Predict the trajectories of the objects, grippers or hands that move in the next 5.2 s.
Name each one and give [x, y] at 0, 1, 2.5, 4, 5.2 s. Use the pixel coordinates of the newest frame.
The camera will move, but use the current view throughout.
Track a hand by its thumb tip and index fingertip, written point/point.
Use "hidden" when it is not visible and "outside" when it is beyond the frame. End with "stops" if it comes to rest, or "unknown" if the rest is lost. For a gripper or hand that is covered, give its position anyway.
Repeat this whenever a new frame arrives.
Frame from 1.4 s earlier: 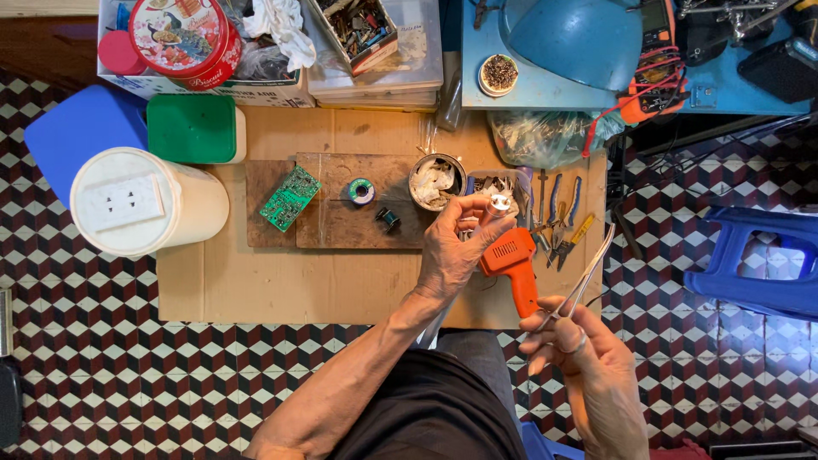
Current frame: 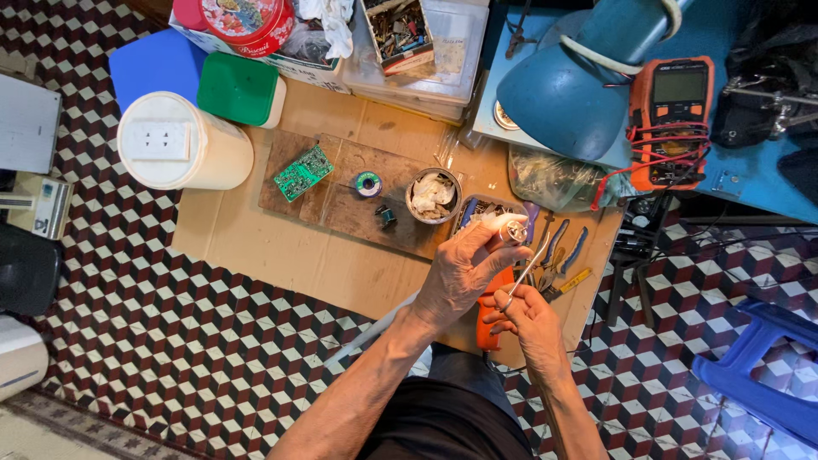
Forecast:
long white tube lamp: [406, 307] [320, 280] [343, 262] [374, 69] [335, 18]
steel forceps with ring handles: [524, 273] [528, 316] hidden hidden hidden
left hand: [521, 256]/[519, 229] [511, 302]/[519, 270] [615, 271]/[628, 257] [565, 233]/[557, 227] [485, 206]/[497, 191]
right hand: [505, 295]/[496, 293] [498, 333]/[488, 325] [499, 247]/[486, 247] [504, 189]/[502, 187] [475, 260]/[486, 255]

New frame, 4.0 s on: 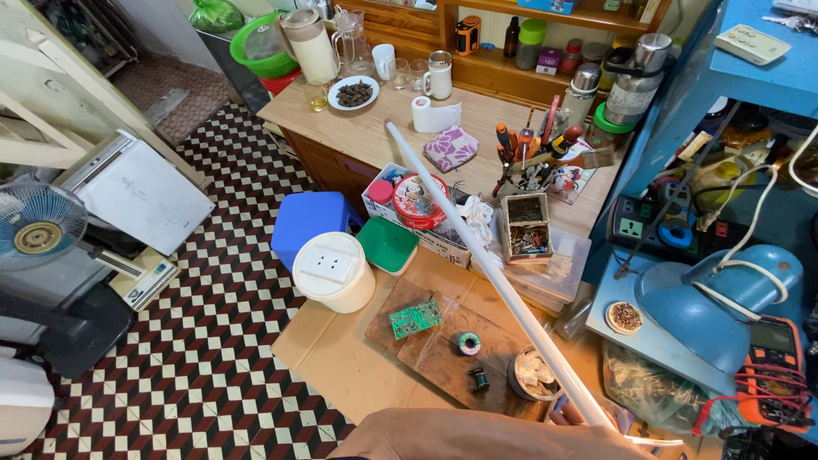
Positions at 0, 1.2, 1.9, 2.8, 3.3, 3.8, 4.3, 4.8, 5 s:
long white tube lamp: [492, 271] [471, 230] [464, 234] [475, 256] [480, 268] [483, 274] [501, 303] stops
steel forceps with ring handles: hidden hidden outside outside [572, 441] [607, 455] outside outside outside
left hand: outside [580, 414]/[589, 402] [553, 421]/[568, 399] [544, 397]/[554, 381] [541, 387]/[548, 376] [535, 384]/[547, 370] [511, 408]/[506, 385] outside outside
right hand: [591, 403]/[584, 400] outside outside outside outside outside outside outside outside

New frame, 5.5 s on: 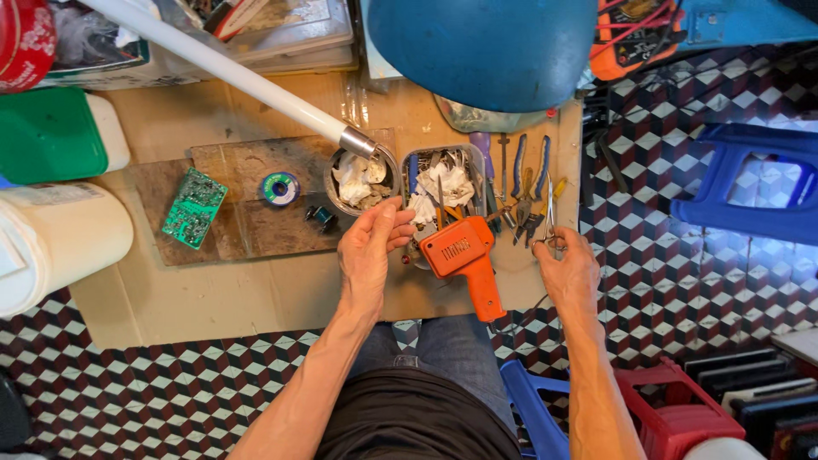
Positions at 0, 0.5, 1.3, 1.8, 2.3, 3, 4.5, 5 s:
steel forceps with ring handles: [550, 215] [514, 183] [500, 168] stops
orange soldering gun: [460, 250] [454, 247] [454, 246] [453, 248] [481, 271] [502, 274] [615, 261] [595, 270]
crumpled white tissue: [447, 183] [447, 183] [456, 181] [446, 189] [412, 164] [439, 174] [426, 178] [449, 180]
left hand: [385, 212]/[399, 205] [428, 262]/[411, 236] [453, 170]/[439, 164] [441, 174]/[433, 170] [436, 189]/[430, 179] [426, 169]/[431, 151] [444, 198]/[442, 198] [453, 195]/[460, 188]
right hand: [536, 243]/[555, 230] [519, 210]/[539, 179] [509, 256]/[517, 251] [458, 280]/[481, 244] [495, 296]/[515, 258] [511, 304]/[533, 267] [542, 285]/[532, 272] [529, 283]/[518, 269]

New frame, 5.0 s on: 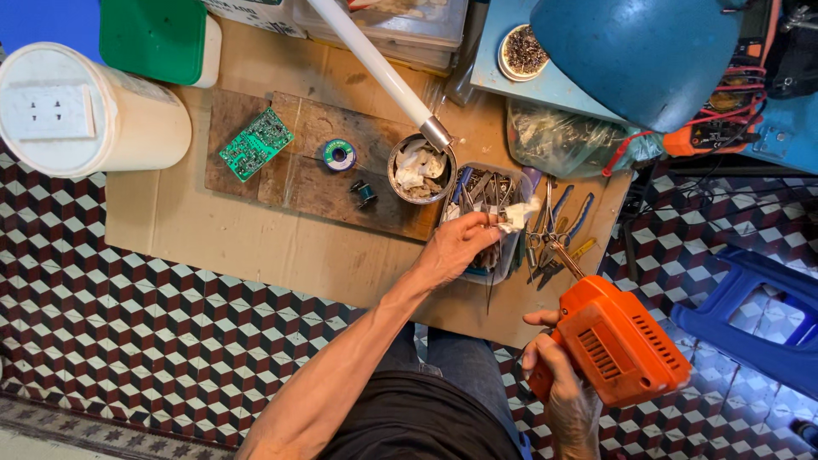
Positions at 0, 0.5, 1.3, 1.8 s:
orange soldering gun: [613, 342] [608, 338] [623, 412] [639, 352]
crumpled white tissue: [518, 215] [490, 222] stops
metal tweezers: [496, 220] [477, 216] [502, 309] [460, 205]
thin dark tweezers: [489, 289] [494, 314] stops
left hand: [496, 231]/[501, 227] [466, 240]/[461, 231] [489, 326]/[483, 315] [469, 235]/[478, 228]
right hand: [545, 335]/[537, 319] [542, 331]/[536, 317] [556, 390]/[556, 374] [567, 345]/[567, 324]

